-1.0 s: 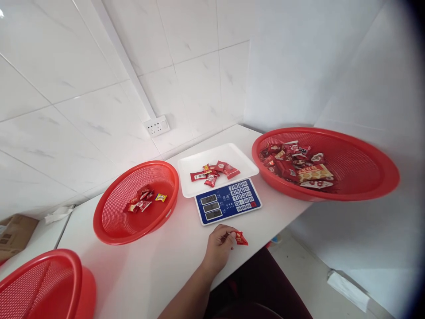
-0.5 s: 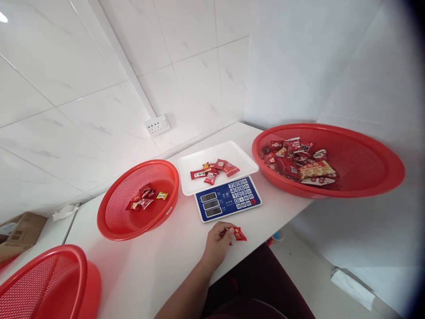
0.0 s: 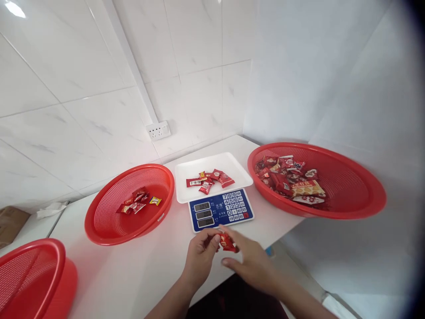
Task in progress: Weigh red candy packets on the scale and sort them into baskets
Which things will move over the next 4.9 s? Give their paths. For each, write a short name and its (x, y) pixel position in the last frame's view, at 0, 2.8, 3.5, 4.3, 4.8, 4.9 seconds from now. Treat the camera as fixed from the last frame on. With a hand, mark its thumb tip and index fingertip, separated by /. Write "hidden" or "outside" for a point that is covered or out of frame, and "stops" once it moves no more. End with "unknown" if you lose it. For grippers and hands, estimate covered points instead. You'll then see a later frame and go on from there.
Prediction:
red plastic basket: (33, 282) (123, 228) (121, 232) stops
long red packet with white label: (194, 183) (194, 183) (172, 181) (117, 233) stops
small red candy packet: (206, 187) (206, 187) (206, 187) (192, 185) (144, 204) (144, 204)
left hand: (221, 235)/(224, 237) (115, 205)/(114, 193) (171, 187)/(172, 176) (189, 189)/(189, 185) (199, 183)/(203, 173) (204, 183)/(209, 173)
right hand: (226, 253)/(222, 228) (223, 241)/(216, 234) stops

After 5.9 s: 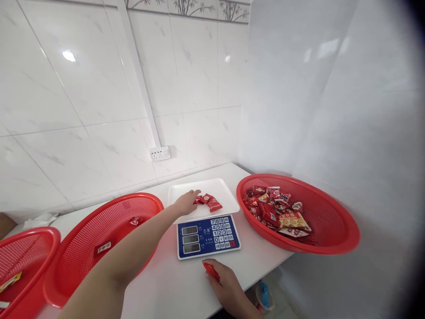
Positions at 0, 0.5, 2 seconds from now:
wide red packet with round logo: (214, 205) (214, 205) (185, 199)
left hand: (195, 204)/(201, 192) (168, 205)/(174, 195) (179, 203)/(188, 196)

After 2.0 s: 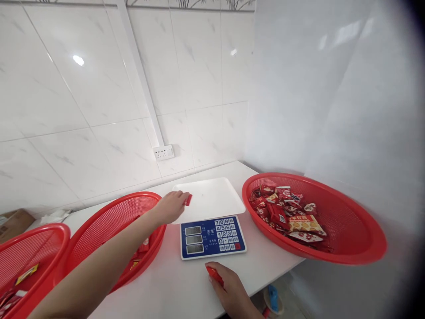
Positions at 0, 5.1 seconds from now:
small orange-red candy packet: (214, 275) (204, 211)
wide red packet with round logo: (187, 199) (145, 225)
right hand: (211, 275)/(205, 265) (201, 189)/(205, 185)

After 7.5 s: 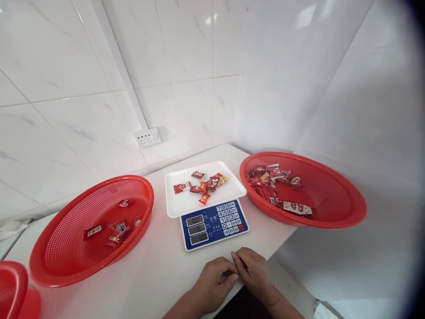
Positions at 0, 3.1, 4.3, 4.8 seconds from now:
red plastic basket: (13, 292) hidden (100, 214) (111, 219)
dark red candy packet: (213, 183) (213, 183) hidden (194, 188)
long yellow and red snack packet: (221, 180) hidden (210, 190) hidden
right hand: (233, 254)/(237, 266) (217, 195)/(211, 178) (213, 185)/(212, 183) (195, 189)/(195, 195)

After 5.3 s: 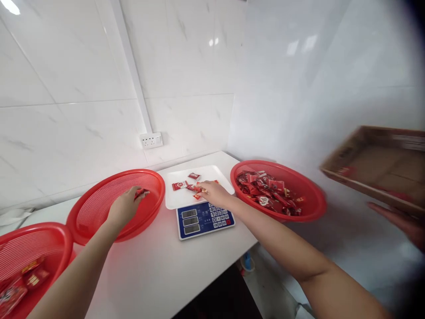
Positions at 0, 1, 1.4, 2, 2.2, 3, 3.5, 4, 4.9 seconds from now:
small orange-red candy packet: (198, 196) (149, 195) (113, 215) stops
red and white candy packet: (178, 186) (178, 186) (178, 186) (178, 186) (178, 186) (170, 187) (108, 225) stops
dark red candy packet: (141, 193) (109, 228) stops
long yellow and red snack packet: hidden (211, 189) (210, 181) (145, 210) stops
left hand: (145, 193)/(142, 192) (151, 194)/(153, 191) (184, 238)/(189, 229) (175, 230)/(170, 219) (174, 229)/(172, 219) (174, 228)/(174, 221) stops
right hand: (199, 193)/(194, 189) (211, 192)/(209, 189) (208, 177)/(206, 177) (186, 191)/(184, 184) (198, 191)/(193, 186) (177, 190)/(175, 188) (175, 180)/(175, 174) (186, 188)/(186, 185) (186, 181)/(188, 178)

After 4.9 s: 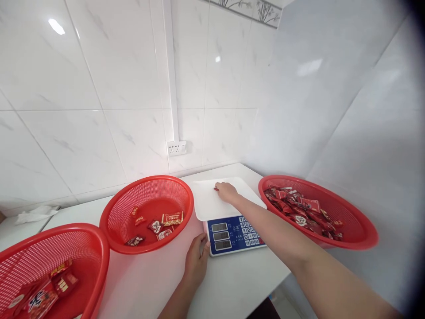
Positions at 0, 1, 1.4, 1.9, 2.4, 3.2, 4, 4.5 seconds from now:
bunch of red candy packets: hidden hidden (310, 207) (314, 189) (239, 184) (223, 197) stops
large red packet with gold emblem: hidden hidden hidden hidden hidden (236, 186) (235, 200) (235, 200)
left hand: (209, 242)/(208, 235) (208, 237)/(198, 225) (208, 237)/(198, 226) (208, 237)/(197, 226) (207, 238)/(197, 227) (206, 238)/(197, 227) (209, 238)/(202, 227) (209, 239)/(203, 229)
right hand: (214, 191)/(215, 188) (300, 209)/(297, 192) (310, 214)/(303, 201) (311, 195)/(306, 190) (241, 190)/(242, 186) (238, 185)/(235, 178) (273, 236)/(271, 231) (272, 236)/(269, 232)

